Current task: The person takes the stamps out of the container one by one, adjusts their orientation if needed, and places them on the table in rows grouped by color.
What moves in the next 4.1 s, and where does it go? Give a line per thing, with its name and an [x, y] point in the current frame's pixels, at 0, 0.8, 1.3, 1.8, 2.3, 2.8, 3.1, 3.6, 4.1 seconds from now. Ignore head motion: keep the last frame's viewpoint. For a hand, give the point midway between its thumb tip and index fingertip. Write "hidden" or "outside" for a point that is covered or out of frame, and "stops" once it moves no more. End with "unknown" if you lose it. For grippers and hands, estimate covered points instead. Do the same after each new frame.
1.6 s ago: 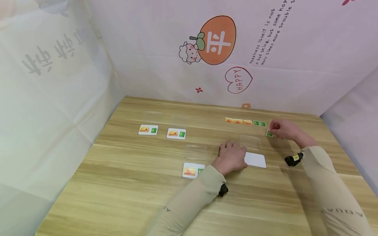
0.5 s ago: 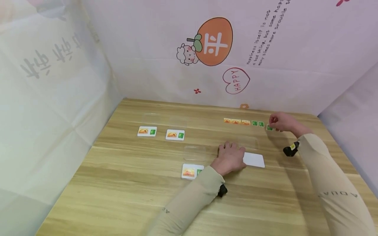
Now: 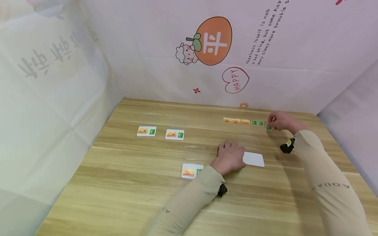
right hand: [272, 125] [272, 123] [271, 123] [271, 123] [271, 123] [271, 122] [272, 122] [278, 119] [274, 118]

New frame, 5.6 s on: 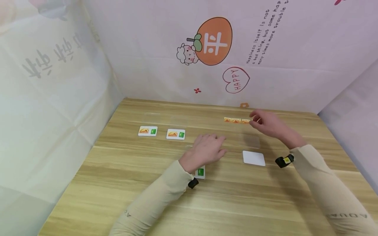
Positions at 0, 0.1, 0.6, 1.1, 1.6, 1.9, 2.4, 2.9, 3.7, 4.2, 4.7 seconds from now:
left hand: [230, 146] [228, 146] [219, 149] [209, 151] [203, 152] [196, 154] [191, 162] [189, 167] [189, 170] stops
right hand: [254, 120] [251, 120] [246, 124] [237, 130] [227, 137] [224, 142] [216, 148] [208, 156] [198, 170] stops

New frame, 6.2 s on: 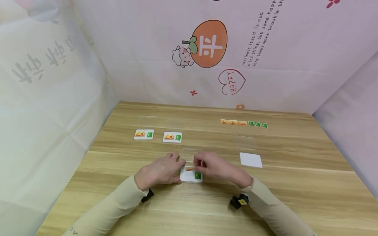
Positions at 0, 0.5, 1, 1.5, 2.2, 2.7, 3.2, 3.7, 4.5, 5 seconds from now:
orange and yellow stamp: [190, 168] [192, 168] [195, 165] [197, 162] [200, 157] [203, 153] [208, 147] [210, 143] [210, 137] [212, 135]
right hand: [198, 169] [199, 167] [204, 163] [205, 160] [208, 156] [209, 151] [214, 145] [216, 141] [217, 135] [219, 131]

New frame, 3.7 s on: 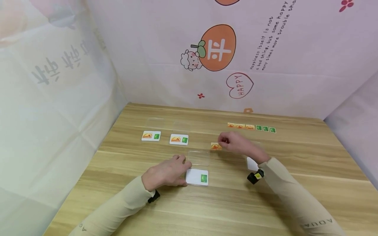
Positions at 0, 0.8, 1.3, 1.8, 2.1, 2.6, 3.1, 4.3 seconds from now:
orange and yellow stamp: [216, 146] [217, 140] [218, 138] [220, 135] [221, 133] [220, 129] [221, 128] [222, 126]
right hand: [223, 144] [224, 138] [225, 135] [227, 132] [227, 131] [227, 127] [228, 125] [229, 123]

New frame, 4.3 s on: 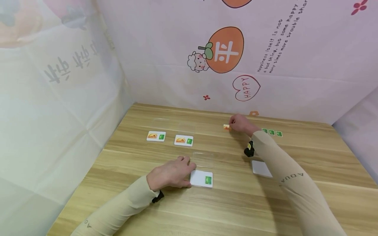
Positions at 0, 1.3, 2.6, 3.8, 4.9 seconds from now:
right hand: [234, 126] [234, 124] [234, 130] [230, 139] [224, 151]

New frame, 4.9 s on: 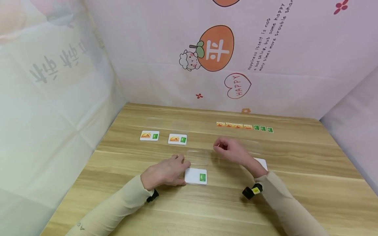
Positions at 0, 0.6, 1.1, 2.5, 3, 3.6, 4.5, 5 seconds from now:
right hand: [218, 149] [213, 157] [210, 166] [206, 178] [206, 178] [207, 178] [207, 176] [213, 172]

